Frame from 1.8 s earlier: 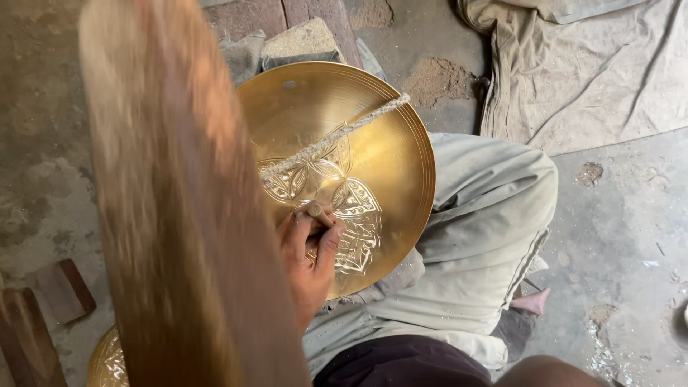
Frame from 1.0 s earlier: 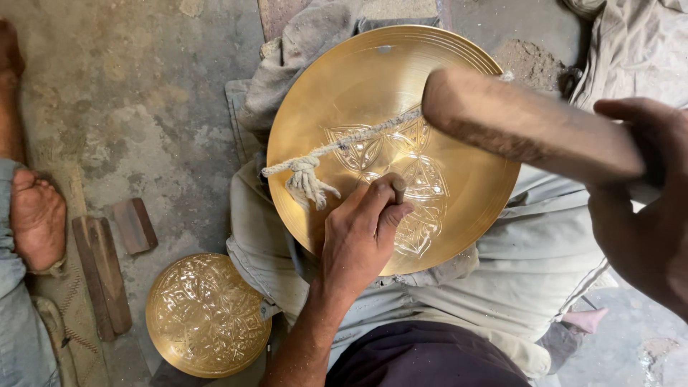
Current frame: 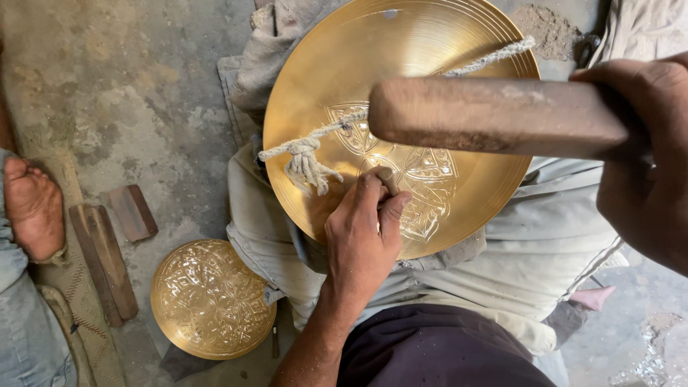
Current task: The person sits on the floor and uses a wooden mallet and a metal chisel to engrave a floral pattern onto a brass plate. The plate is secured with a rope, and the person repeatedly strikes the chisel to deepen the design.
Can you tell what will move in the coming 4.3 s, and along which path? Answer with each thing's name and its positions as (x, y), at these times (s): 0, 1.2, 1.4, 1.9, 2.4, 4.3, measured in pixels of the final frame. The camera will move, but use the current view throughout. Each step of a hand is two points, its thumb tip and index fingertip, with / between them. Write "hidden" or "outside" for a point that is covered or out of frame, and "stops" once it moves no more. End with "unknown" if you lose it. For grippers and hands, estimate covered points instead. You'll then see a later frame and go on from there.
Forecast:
wooden mallet stick: (527, 118) (609, 91) (523, 138) (517, 145) (520, 153) (596, 174)
small metal chisel: (387, 180) (395, 179) (397, 182) (399, 186) (400, 185) hidden
right hand: (631, 141)/(596, 78) (567, 163)/(564, 108) (597, 143)/(568, 97) (621, 147)/(568, 105) (609, 166)/(577, 109) (573, 218)/(603, 195)

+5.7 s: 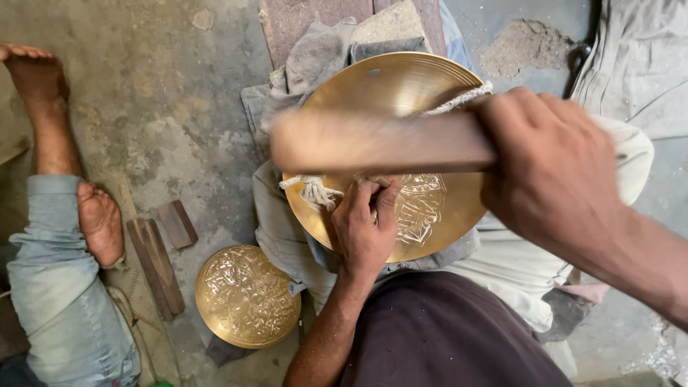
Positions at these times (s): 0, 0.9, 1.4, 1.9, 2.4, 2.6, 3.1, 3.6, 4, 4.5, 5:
wooden mallet stick: (409, 142) (395, 138) (420, 153) (443, 138) (439, 143) (442, 151) (448, 138) (465, 172) (508, 110) (508, 115) (511, 131)
small metal chisel: hidden (379, 181) (383, 189) (395, 184) (406, 184) (412, 185) (413, 181) (414, 183) stops
left hand: (397, 184)/(384, 187) (400, 190)/(388, 188) (400, 194)/(389, 191) (411, 191)/(399, 184) (420, 194)/(409, 187) (425, 194)/(412, 188) (423, 190)/(414, 182) (424, 193)/(416, 184) stops
right hand: (499, 142)/(484, 109) (488, 155)/(477, 127) (494, 160)/(485, 139) (505, 169)/(525, 139) (506, 165)/(523, 148) (511, 166)/(524, 148) (511, 168)/(525, 144) (512, 166)/(526, 154) (497, 176)/(513, 147) (501, 179)/(520, 161) (503, 188)/(528, 168)

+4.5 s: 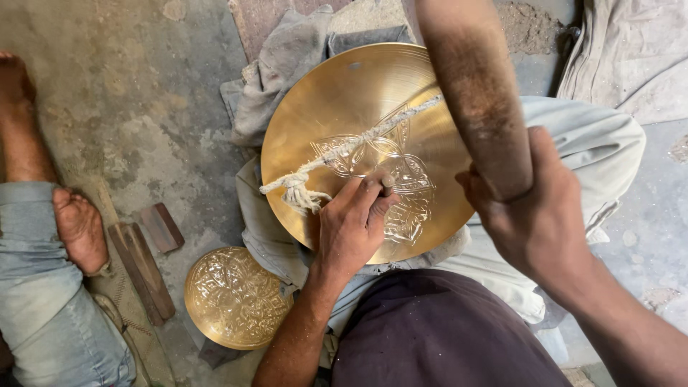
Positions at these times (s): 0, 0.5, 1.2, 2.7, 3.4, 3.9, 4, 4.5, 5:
wooden mallet stick: (480, 102) (485, 120) (508, 119) (453, 140) (478, 178) (465, 246) (479, 210) (509, 138) (420, 139)
small metal chisel: (387, 184) (387, 185) (391, 182) (384, 174) (300, 202) (326, 190) (338, 182) (379, 176) (375, 173)
left hand: (395, 195)/(387, 181) (395, 196)/(387, 180) (395, 195)/(389, 173) (380, 189)/(387, 163) (333, 206)/(320, 199) (348, 199)/(331, 180) (359, 193)/(343, 173) (392, 187)/(379, 169) (394, 186)/(378, 180)
right hand: (475, 174)/(495, 154) (478, 183)/(504, 162) (478, 187)/(506, 162) (490, 195)/(513, 160) (491, 246)/(519, 186) (502, 286)/(497, 224) (509, 270)/(523, 209) (539, 206)/(573, 149) (506, 160)/(486, 108)

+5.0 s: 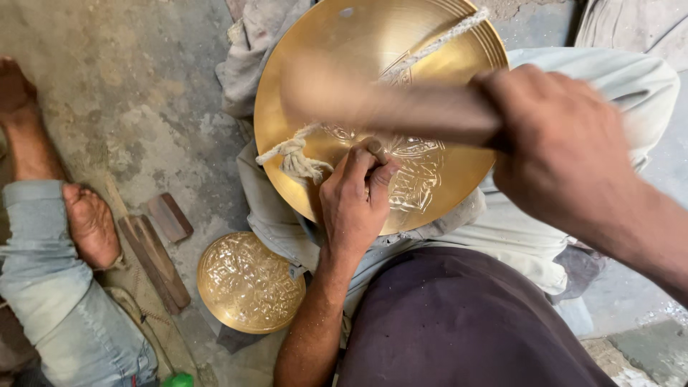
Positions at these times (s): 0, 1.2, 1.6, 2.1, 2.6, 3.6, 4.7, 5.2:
wooden mallet stick: (419, 110) (422, 110) (417, 89) (409, 103) (420, 121) (442, 70) (452, 68) (445, 142)
small metal chisel: (376, 151) (383, 153) (383, 154) (381, 155) (381, 163) (379, 159) (392, 158) (391, 160)
right hand: (511, 125)/(487, 70) (504, 127)/(494, 86) (495, 131)/(481, 90) (492, 136)/(480, 94) (495, 137)/(485, 92) (484, 144)/(503, 99) (497, 139)/(499, 105) (508, 138)/(503, 115)

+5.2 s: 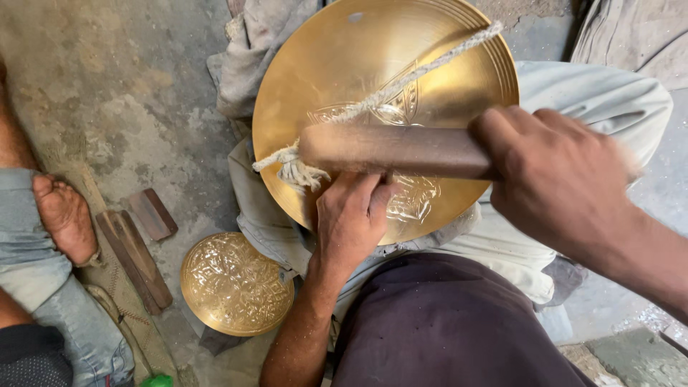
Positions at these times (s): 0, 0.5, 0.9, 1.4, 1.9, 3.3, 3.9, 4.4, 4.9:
wooden mallet stick: (441, 153) (443, 158) (444, 101) (449, 87) (448, 88) (451, 162) (417, 137) (416, 117) (459, 125)
small metal chisel: (388, 167) (387, 169) (387, 170) (385, 171) (384, 171) (382, 181) (381, 168) (376, 172) (364, 174)
left hand: (396, 183)/(387, 167) (396, 184)/(386, 170) (395, 186)/(386, 167) (393, 185)/(385, 168) (391, 184)/(385, 166) (390, 184)/(379, 176) (386, 182)/(376, 174) (391, 180)/(379, 171) (381, 190)/(371, 182)
right hand: (502, 152)/(498, 129) (496, 151)/(489, 133) (487, 165)/(492, 137) (483, 159)/(491, 133) (484, 154)/(493, 125) (498, 157)/(495, 142) (497, 152)/(492, 132) (485, 163)/(501, 121) (492, 186)/(516, 138)

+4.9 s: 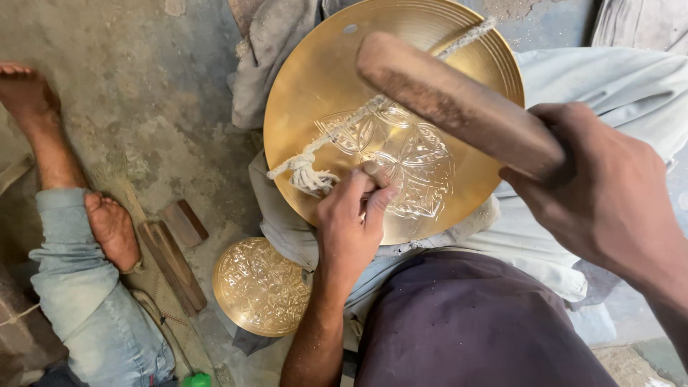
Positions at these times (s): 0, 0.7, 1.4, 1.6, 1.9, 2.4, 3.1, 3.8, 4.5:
wooden mallet stick: (473, 113) (459, 137) (486, 156) (522, 115) (504, 158) (529, 137) (530, 162) (640, 109) (589, 183)
small metal chisel: (375, 173) (389, 177) (376, 180) (403, 175) (401, 182) (409, 175) (413, 178) (422, 175) hidden
left hand: (394, 188)/(383, 181) (405, 191)/(389, 184) (393, 190)/(382, 181) (406, 195)/(394, 174) (404, 199)/(397, 173) (409, 197)/(404, 172) (408, 198)/(412, 169) (413, 199)/(417, 170) (450, 272)/(454, 250)
right hand: (514, 176)/(538, 121) (540, 157)/(520, 107) (535, 176)/(546, 132) (535, 181)/(563, 143) (550, 179)/(556, 143) (565, 179)/(570, 138) (573, 190)/(574, 150) (583, 195)/(580, 167) (584, 227)/(625, 184)

